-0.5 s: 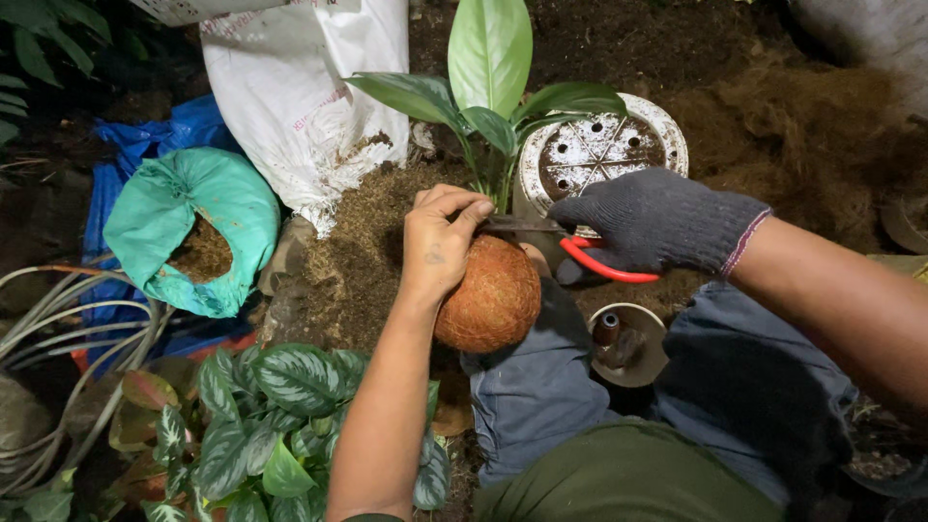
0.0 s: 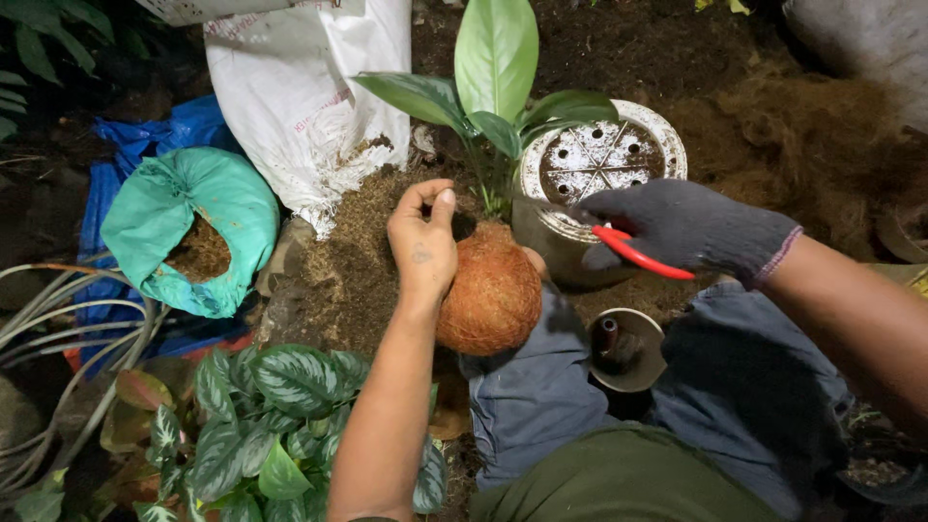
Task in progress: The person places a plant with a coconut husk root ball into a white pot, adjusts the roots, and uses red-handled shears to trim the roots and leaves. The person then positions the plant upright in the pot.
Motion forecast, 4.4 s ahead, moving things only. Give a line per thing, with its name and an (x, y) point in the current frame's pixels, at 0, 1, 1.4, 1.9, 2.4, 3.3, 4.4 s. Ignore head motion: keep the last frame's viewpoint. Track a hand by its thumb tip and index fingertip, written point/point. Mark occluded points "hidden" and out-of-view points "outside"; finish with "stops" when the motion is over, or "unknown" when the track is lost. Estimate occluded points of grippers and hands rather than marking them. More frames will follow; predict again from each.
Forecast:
leafy plant with coconut husk root ball: (487, 290) (481, 286) (478, 271) (470, 283) (473, 290) (467, 298) (570, 241)
red-handled shears: (603, 232) (545, 302) (600, 300) (578, 306) (569, 301) (605, 183) hidden
left hand: (449, 192)/(451, 184) (495, 218)/(482, 207) (465, 223)/(463, 199) (458, 238)/(451, 211) (459, 258)/(447, 213) (432, 284)/(431, 252) (498, 230)/(529, 213)
right hand: (587, 257)/(575, 209) (518, 332)/(556, 272) (585, 318)/(592, 257) (558, 322)/(566, 262) (550, 326)/(557, 264) (586, 212)/(598, 180) (600, 251)/(619, 189)

